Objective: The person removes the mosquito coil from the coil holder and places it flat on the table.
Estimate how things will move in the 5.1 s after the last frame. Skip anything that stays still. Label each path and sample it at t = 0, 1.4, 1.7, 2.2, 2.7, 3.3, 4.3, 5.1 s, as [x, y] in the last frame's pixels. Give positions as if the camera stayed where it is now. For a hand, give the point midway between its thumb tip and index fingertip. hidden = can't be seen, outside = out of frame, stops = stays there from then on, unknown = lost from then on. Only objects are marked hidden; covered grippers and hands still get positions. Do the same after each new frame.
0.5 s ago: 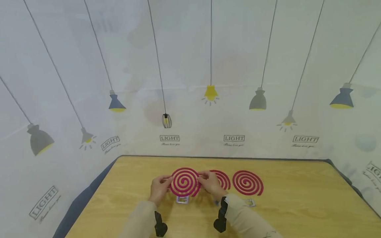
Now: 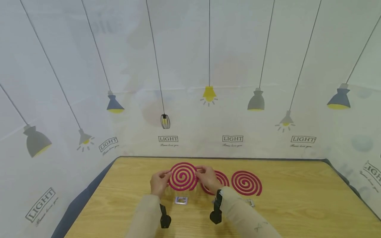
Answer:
pink spiral mosquito coil: [183, 177] [184, 176] [184, 178] [184, 181] [183, 182] stops
left hand: [172, 169] [174, 172] [173, 173] [173, 176] [172, 179] stops
right hand: [196, 168] [197, 168] [196, 170] [197, 174] [196, 175] stops

